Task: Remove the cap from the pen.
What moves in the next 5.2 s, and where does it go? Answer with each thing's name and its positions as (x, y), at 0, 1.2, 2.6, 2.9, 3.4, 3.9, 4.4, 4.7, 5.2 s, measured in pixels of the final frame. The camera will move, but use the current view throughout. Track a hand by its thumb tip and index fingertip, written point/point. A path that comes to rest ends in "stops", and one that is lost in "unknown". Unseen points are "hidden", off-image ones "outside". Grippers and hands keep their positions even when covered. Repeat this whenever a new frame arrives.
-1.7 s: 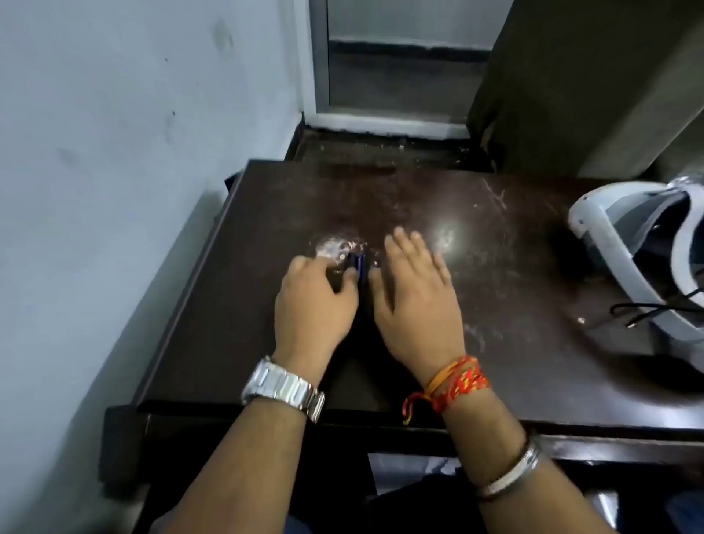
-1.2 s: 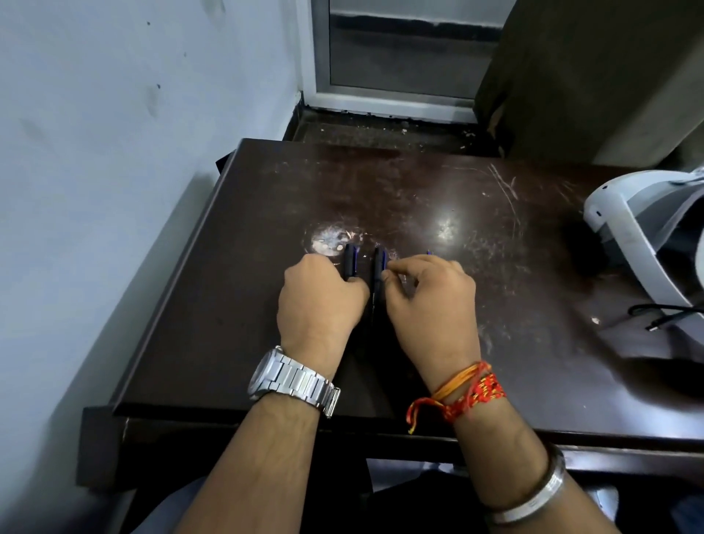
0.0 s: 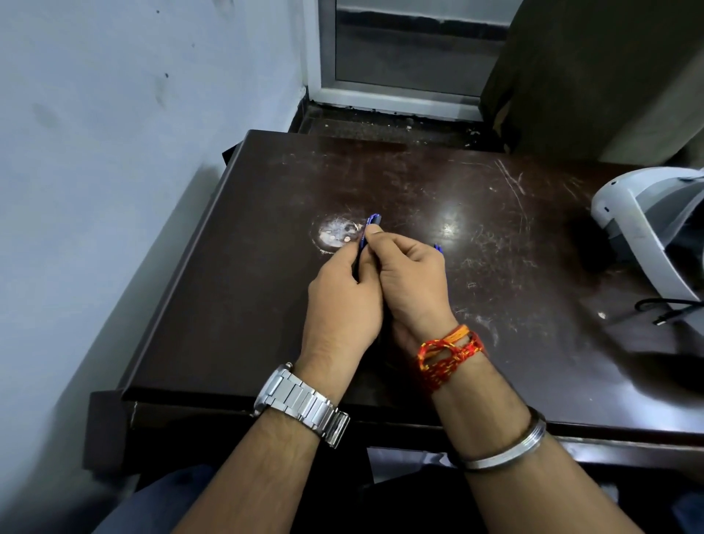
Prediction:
black pen barrel: (359, 260) (328, 253) (362, 255) (366, 252) (363, 252) (357, 257) (362, 253) (365, 253) (360, 262)
black pen cap with blue clip: (371, 225) (336, 254) stops
black pen grip with blue tip: hidden (335, 226) (375, 222) stops
left hand: (367, 239)/(382, 252) (353, 268)/(337, 275) (375, 254)/(373, 283) (374, 252)/(376, 280) (371, 252)/(375, 272) (369, 252)/(368, 276) (374, 251)/(377, 268) (372, 252)/(374, 271) (367, 255)/(372, 275)
right hand: (365, 228)/(351, 252) (365, 274)/(376, 278) (366, 226)/(372, 231) (372, 219)/(366, 226) (369, 227)/(380, 213) (368, 222)/(379, 215) (382, 223)/(378, 216) (376, 229)/(380, 214) (361, 229)/(378, 220)

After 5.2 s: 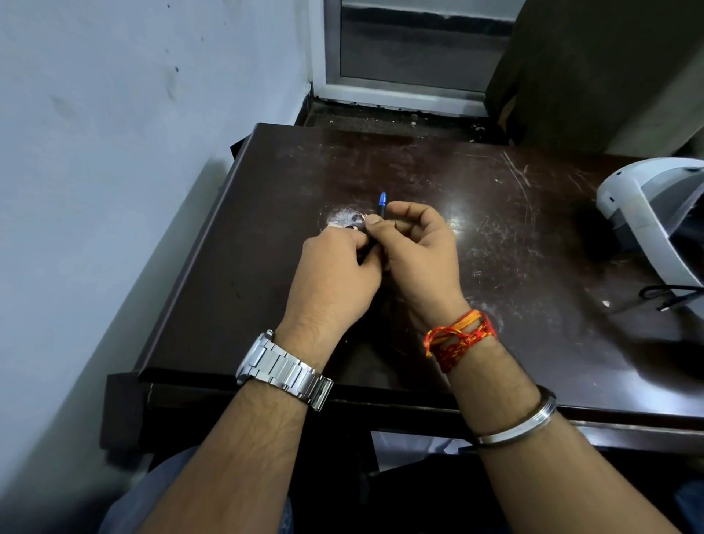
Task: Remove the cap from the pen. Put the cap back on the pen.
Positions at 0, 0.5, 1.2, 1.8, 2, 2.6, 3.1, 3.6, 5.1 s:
black pen barrel: (367, 249) (377, 252) (324, 242) (322, 240) (343, 240) (316, 236) (341, 249) (337, 252) (377, 241)
black pen grip with blue tip: (381, 208) (433, 183) (344, 234) hidden hidden hidden hidden (339, 241) (339, 241)
blue ink refill: hidden (389, 223) (331, 218) (327, 218) (355, 213) (394, 219) (378, 234) (357, 284) (357, 284)
left hand: (375, 242)/(380, 262) (382, 259)/(370, 282) (345, 241)/(334, 263) (343, 232)/(324, 259) (354, 240)/(346, 269) (339, 232)/(326, 264) (358, 254)/(360, 262) (345, 271)/(341, 277) (394, 247)/(377, 231)
right hand: (369, 216)/(386, 209) (424, 194)/(440, 196) (363, 250)/(355, 244) (375, 240)/(369, 239) (362, 227)/(356, 246) (398, 212)/(395, 228) (374, 233)/(370, 253) (375, 233)/(371, 241) (438, 256)/(448, 261)

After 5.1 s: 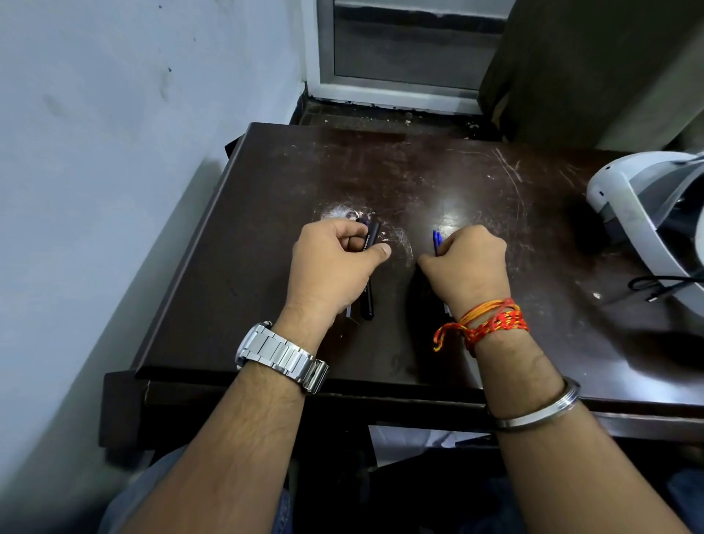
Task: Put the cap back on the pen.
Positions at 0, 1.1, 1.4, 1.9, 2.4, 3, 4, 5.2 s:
black pen barrel: (371, 237) (380, 245) (382, 252) (398, 273) (368, 235) (322, 238) (369, 230) (393, 247)
black pen grip with blue tip: (333, 237) (333, 237) (333, 237) (333, 237) (333, 237) (333, 237) (381, 211) (436, 177)
blue ink refill: (437, 242) (427, 271) (424, 272) (434, 191) (369, 202) (324, 214) (380, 194) (414, 215)
left hand: (387, 242)/(370, 227) (397, 247)/(380, 238) (397, 254)/(381, 243) (415, 282)/(401, 270) (384, 242)/(380, 231) (329, 244)/(325, 241) (381, 233)/(376, 224) (406, 258)/(402, 243)
right hand: (432, 251)/(442, 256) (422, 259)/(429, 260) (415, 255)/(429, 261) (438, 179)/(433, 180) (413, 203)/(427, 241) (395, 212)/(403, 242) (375, 211)/(371, 223) (432, 176)/(423, 181)

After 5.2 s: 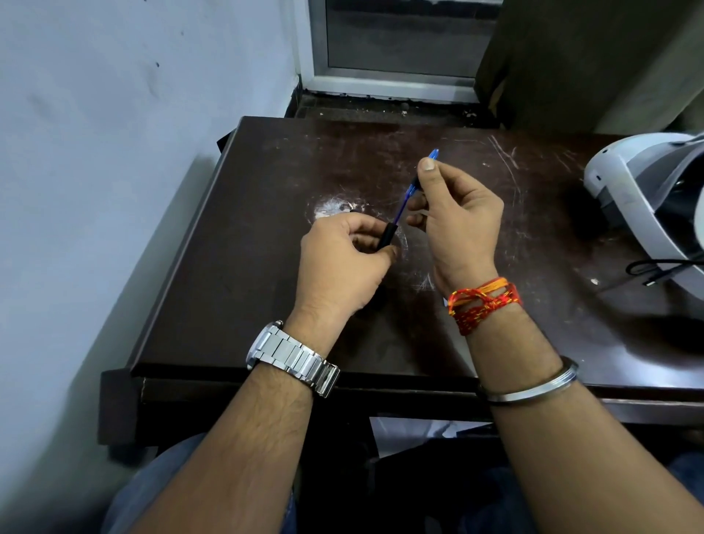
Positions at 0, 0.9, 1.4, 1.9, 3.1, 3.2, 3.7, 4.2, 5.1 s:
black pen barrel: (386, 238) (377, 227) (374, 227) (378, 228) (375, 228) (376, 227) (376, 226) (381, 230) (368, 228)
black pen grip with blue tip: (428, 165) (393, 184) (390, 185) (395, 186) (391, 188) (390, 188) (390, 188) (399, 190) (384, 191)
blue ink refill: (404, 204) (384, 206) hidden hidden hidden hidden hidden hidden hidden
left hand: (399, 249)/(394, 233) (389, 236)/(389, 219) (389, 231)/(379, 218) (393, 236)/(385, 221) (391, 235)/(381, 225) (390, 236)/(380, 225) (390, 236)/(379, 223) (389, 241)/(385, 225) (383, 234)/(373, 218)
right hand: (423, 165)/(415, 169) (398, 185)/(379, 186) (371, 194)/(407, 199) (379, 200)/(388, 186) (374, 193)/(389, 192) (375, 195)/(380, 192) (375, 194)/(382, 195) (373, 198)/(381, 200) (368, 201)/(379, 198)

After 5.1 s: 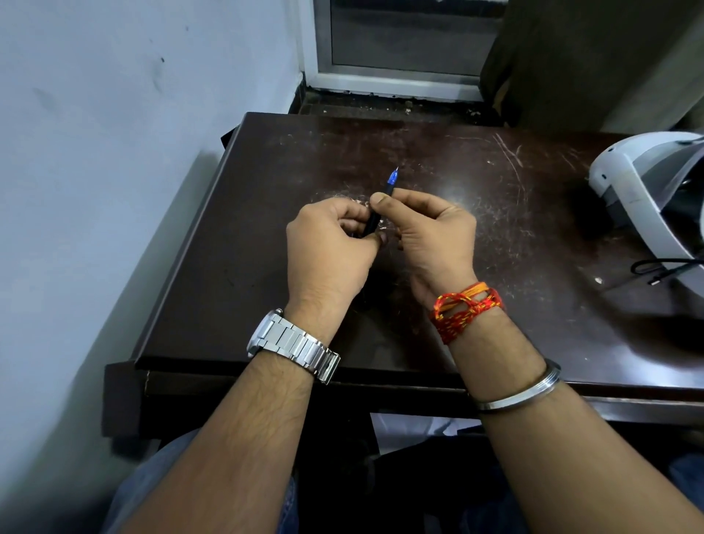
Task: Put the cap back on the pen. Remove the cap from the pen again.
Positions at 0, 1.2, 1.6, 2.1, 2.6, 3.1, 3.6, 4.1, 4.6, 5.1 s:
black pen barrel: (372, 225) (329, 211) (361, 221) (394, 230) (385, 226) (385, 221) (379, 218) (425, 257) (431, 269) (435, 274)
black pen cap with blue clip: hidden (348, 209) (386, 198) (430, 176) (399, 189) (391, 198) (383, 182) (425, 214) (428, 225) (435, 220)
black pen grip with blue tip: (388, 187) (339, 179) (372, 186) (403, 212) hidden hidden hidden hidden hidden hidden
left hand: (387, 231)/(377, 214) (347, 215)/(337, 230) (382, 220)/(381, 225) (392, 235)/(395, 258) (389, 225)/(396, 250) (388, 231)/(392, 253) (379, 223)/(392, 220) (374, 212)/(372, 227) (358, 239)/(363, 235) (352, 236)/(358, 239)
right hand: (373, 197)/(383, 194) (382, 207)/(382, 208) (383, 204)/(378, 208) (430, 175)/(429, 171) (405, 193)/(402, 162) (391, 186)/(385, 177) (369, 199)/(368, 216) (420, 227)/(425, 240) (426, 237)/(440, 237) (426, 228)/(436, 237)

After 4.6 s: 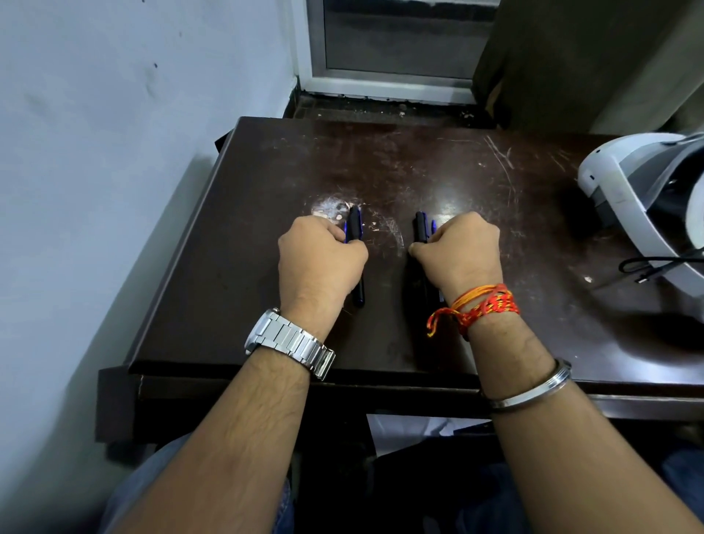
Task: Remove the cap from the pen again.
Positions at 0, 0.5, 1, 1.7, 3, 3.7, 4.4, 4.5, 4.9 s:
black pen cap with blue clip: (420, 227) (427, 221) (427, 213) hidden hidden hidden hidden hidden hidden
black pen with white lettering: (359, 275) (359, 275) (355, 246) (366, 228) (336, 225) (360, 224) (367, 222) stops
black pen cap with blue clip: (354, 221) (354, 221) (354, 221) (375, 197) (393, 226) hidden hidden hidden hidden
left hand: (351, 241)/(355, 237) (345, 238)/(351, 241) (366, 249)/(349, 256) (375, 223)/(371, 228) (357, 220)/(361, 225) (379, 227)/(369, 227) (370, 227)/(356, 210) (371, 227)/(353, 208) (369, 227)/(348, 214)
right hand: (418, 238)/(432, 238) (418, 229)/(428, 238) (376, 227)/(379, 245) (359, 205)/(358, 219) (386, 227)/(399, 239) (381, 188)/(390, 223) (368, 202)/(379, 193) (377, 201)/(384, 188) (366, 199)/(380, 194)

